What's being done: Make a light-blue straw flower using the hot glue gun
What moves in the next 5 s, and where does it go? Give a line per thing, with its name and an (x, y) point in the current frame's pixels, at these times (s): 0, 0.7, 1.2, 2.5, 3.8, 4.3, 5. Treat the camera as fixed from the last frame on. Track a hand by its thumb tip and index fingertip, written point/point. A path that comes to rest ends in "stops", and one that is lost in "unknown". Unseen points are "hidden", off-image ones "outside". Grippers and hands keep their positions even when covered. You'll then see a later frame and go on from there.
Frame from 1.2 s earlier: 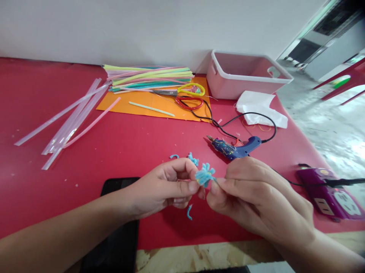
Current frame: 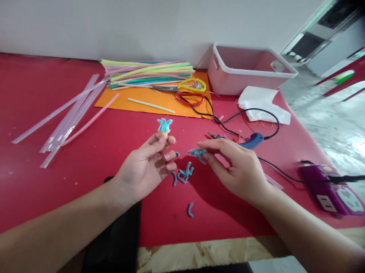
light-blue straw flower with yellow center: (165, 127) (166, 127) (173, 133) (197, 168) (210, 197) (210, 198) (176, 136)
short curved light-blue straw piece: hidden hidden hidden (217, 184) hidden hidden (205, 178)
pile of light-blue straw snippets: (190, 163) (183, 173) stops
left hand: (170, 138)/(163, 138) (170, 138)/(163, 139) (179, 145)/(171, 146) (197, 177)/(193, 182) (202, 211)/(198, 199) (209, 211)/(198, 197) (181, 153)/(177, 154)
right hand: (208, 155)/(198, 147) (199, 164)/(196, 164) (201, 166)/(196, 174) (222, 182)/(224, 186) unknown

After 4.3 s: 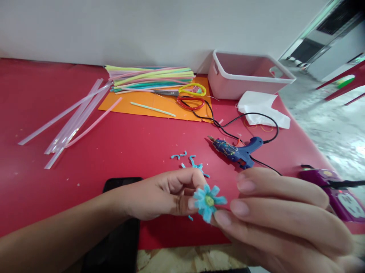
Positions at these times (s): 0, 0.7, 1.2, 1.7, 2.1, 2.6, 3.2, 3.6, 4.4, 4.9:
light-blue straw flower with yellow center: (209, 202) (177, 141) (176, 133) (173, 132) (172, 133) (174, 134) (174, 135) (179, 141) (178, 140) (180, 142)
short curved light-blue straw piece: hidden hidden hidden hidden hidden hidden (198, 165) (197, 165) (195, 163) (200, 158)
left hand: (208, 214)/(197, 200) (182, 157)/(177, 158) (179, 145)/(170, 152) (177, 144)/(167, 150) (176, 144)/(167, 150) (176, 145)/(167, 150) (178, 146)/(170, 153) (183, 155)/(178, 156) (182, 153)/(178, 156) (183, 155)/(181, 158)

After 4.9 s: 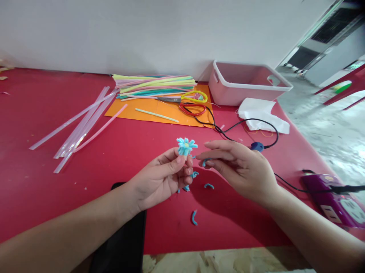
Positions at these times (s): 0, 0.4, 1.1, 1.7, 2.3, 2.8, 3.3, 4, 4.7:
light-blue straw flower with yellow center: (186, 147) (189, 151) (190, 152) (190, 153) (202, 163) (206, 168) (205, 172) (205, 180) (217, 202)
short curved light-blue straw piece: (204, 162) (203, 168) (206, 172) (208, 165) (210, 176) (212, 174) (213, 176) hidden hidden
left hand: (189, 159)/(186, 161) (191, 163)/(192, 162) (191, 165)/(198, 162) (191, 166)/(194, 162) (202, 177)/(202, 172) (203, 182)/(203, 175) (205, 184)/(203, 178) (206, 182)/(193, 183) (214, 192)/(209, 194)
right hand: (210, 162)/(204, 147) (210, 163)/(204, 162) (217, 169)/(213, 170) (213, 167)/(208, 168) (217, 176)/(220, 186) (215, 174)/(218, 190) (214, 179)/(217, 192) (211, 206)/(195, 164) (205, 231)/(191, 193)

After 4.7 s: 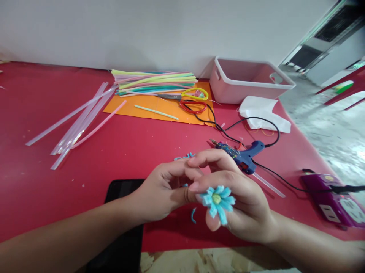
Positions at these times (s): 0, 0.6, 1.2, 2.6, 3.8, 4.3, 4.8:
light-blue straw flower with yellow center: (217, 201) (220, 210) (194, 151) (212, 186) (198, 157) (198, 167) (197, 154)
left hand: (214, 191)/(208, 193) (223, 197)/(232, 194) (196, 163)/(189, 165) (214, 191)/(203, 191) (200, 169)/(190, 168) (201, 177)/(188, 172) (195, 175)/(189, 137)
right hand: (205, 231)/(190, 192) (205, 250)/(189, 214) (208, 175)/(203, 156) (221, 255)/(194, 162) (202, 190)/(199, 156) (192, 179)/(189, 179) (217, 159)/(212, 163)

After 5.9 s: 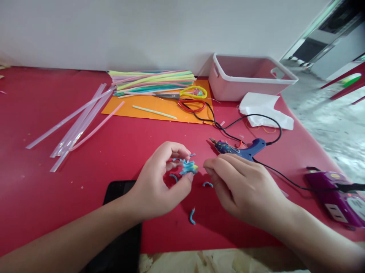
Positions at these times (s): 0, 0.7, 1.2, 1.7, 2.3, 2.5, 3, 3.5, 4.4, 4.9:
light-blue straw flower with yellow center: (189, 168) (187, 170) (193, 152) (193, 163) (195, 165) (196, 162) (192, 169) (192, 171) (194, 170) (194, 170)
left hand: (191, 173)/(188, 158) (191, 173)/(183, 162) (193, 174)/(194, 153) (192, 176)/(196, 166) (191, 178)/(184, 160) (189, 174)/(179, 163) (190, 179)/(176, 169) (189, 182)/(174, 174) (196, 182)/(176, 175) (198, 185)/(177, 176)
right hand: (218, 171)/(208, 177) (213, 172)/(204, 179) (204, 166)/(203, 175) (195, 177)/(196, 184) (195, 179)/(194, 184) (196, 179)/(196, 186) (192, 187)/(192, 193) (193, 189)/(192, 196) (198, 180)/(191, 180) (197, 179)/(192, 180)

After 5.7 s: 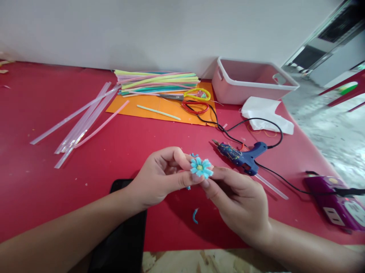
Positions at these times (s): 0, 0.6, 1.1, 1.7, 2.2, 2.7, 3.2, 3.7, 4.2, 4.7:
light-blue straw flower with yellow center: (201, 168) (201, 163) (198, 173) (199, 177) (200, 179) (205, 182) (203, 181) (201, 169) stops
left hand: (203, 177)/(182, 174) (204, 187)/(188, 155) (203, 184)/(203, 150) (201, 185)/(200, 148) (199, 187)/(202, 165) (206, 193)/(203, 152) (207, 192)/(201, 155) (204, 186)/(195, 155) (202, 178)/(186, 145) (201, 178)/(187, 148)
right hand: (198, 181)/(196, 182) (204, 175)/(200, 178) (200, 183)/(197, 181) (204, 182)/(198, 184) (201, 186)/(194, 188) (208, 189)/(205, 203) (207, 193)/(203, 197) (200, 180)/(194, 182) (203, 178)/(193, 178) (204, 179)/(196, 180)

